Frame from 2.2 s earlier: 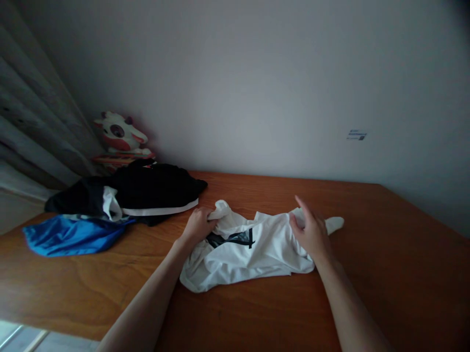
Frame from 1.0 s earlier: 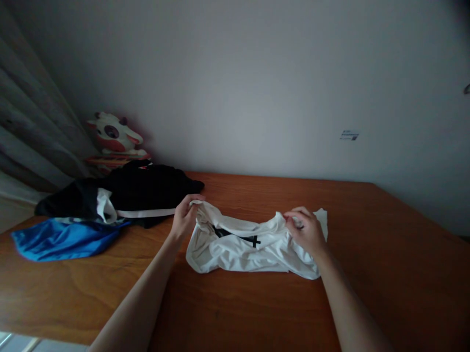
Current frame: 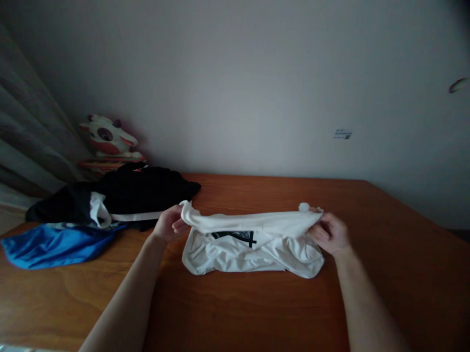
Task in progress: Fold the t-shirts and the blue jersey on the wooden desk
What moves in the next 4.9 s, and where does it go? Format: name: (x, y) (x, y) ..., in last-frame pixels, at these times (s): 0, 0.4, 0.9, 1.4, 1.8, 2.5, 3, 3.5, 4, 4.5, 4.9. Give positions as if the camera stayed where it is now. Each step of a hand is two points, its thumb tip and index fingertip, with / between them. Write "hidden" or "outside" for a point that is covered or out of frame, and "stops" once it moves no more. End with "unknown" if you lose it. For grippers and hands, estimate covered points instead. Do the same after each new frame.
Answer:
white t-shirt with dark print: (251, 241) (250, 230) (249, 229) (250, 229) (249, 229) (250, 228) (253, 230) (254, 232) (260, 223) stops
left hand: (186, 209)/(179, 219) (184, 191)/(186, 186) (219, 227)/(216, 215) (207, 215)/(206, 207) (182, 201)/(178, 199) (216, 221)/(217, 214) (222, 234)/(220, 215) (223, 238)/(225, 216) (206, 216)/(206, 208) (191, 200)/(191, 202) (215, 217)/(213, 213)
right hand: (314, 215)/(312, 221) (310, 200)/(311, 190) (285, 218)/(288, 212) (327, 199)/(315, 212) (285, 218)/(288, 219) (311, 205)/(308, 206) (321, 217)/(321, 231) unknown

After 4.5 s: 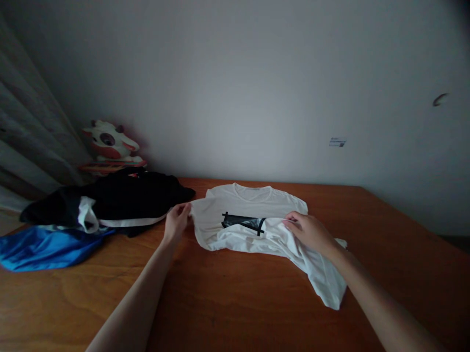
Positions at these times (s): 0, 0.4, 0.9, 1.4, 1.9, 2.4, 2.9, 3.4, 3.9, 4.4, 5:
white t-shirt with dark print: (260, 227) (261, 226) (261, 221) (257, 216) (249, 203) (255, 212) (257, 214) (250, 234) (249, 235) (244, 247) (247, 247)
left hand: (191, 204)/(191, 206) (215, 221)/(213, 218) (235, 235)/(240, 229) (234, 227)/(229, 213) (229, 214)/(227, 205) (230, 238)/(236, 232) (245, 232)/(248, 235) (177, 246)/(182, 243) (208, 266)/(216, 265) (201, 252)/(206, 250) (225, 233)/(219, 216)
right hand: (284, 221)/(284, 224) (289, 271)/(286, 241) (293, 247)/(295, 243) (281, 235)/(282, 219) (274, 218)/(275, 208) (293, 236)/(295, 246) (307, 248)/(303, 250) (321, 262)/(318, 267) (321, 258)/(319, 261) (324, 245)/(320, 250) (304, 204)/(305, 207)

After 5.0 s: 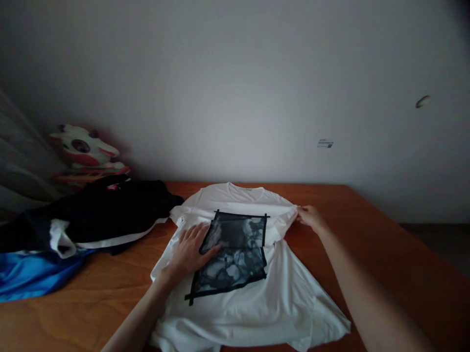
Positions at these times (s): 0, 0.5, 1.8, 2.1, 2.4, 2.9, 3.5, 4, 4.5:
white t-shirt with dark print: (236, 256) (238, 257) (243, 255) (242, 255) (242, 256) (243, 259) (245, 292) (241, 255) (241, 255)
left hand: (214, 244)/(209, 226) (208, 246)/(198, 227) (183, 207)/(183, 203) (192, 211)/(194, 203) unknown
right hand: (292, 208)/(293, 211) (284, 225)/(283, 224) (271, 222)/(275, 211) (288, 216)/(290, 209) (300, 224)/(303, 216) (319, 296)/(325, 294) (398, 346)/(380, 335) (302, 281)/(301, 275) (290, 263)/(287, 250)

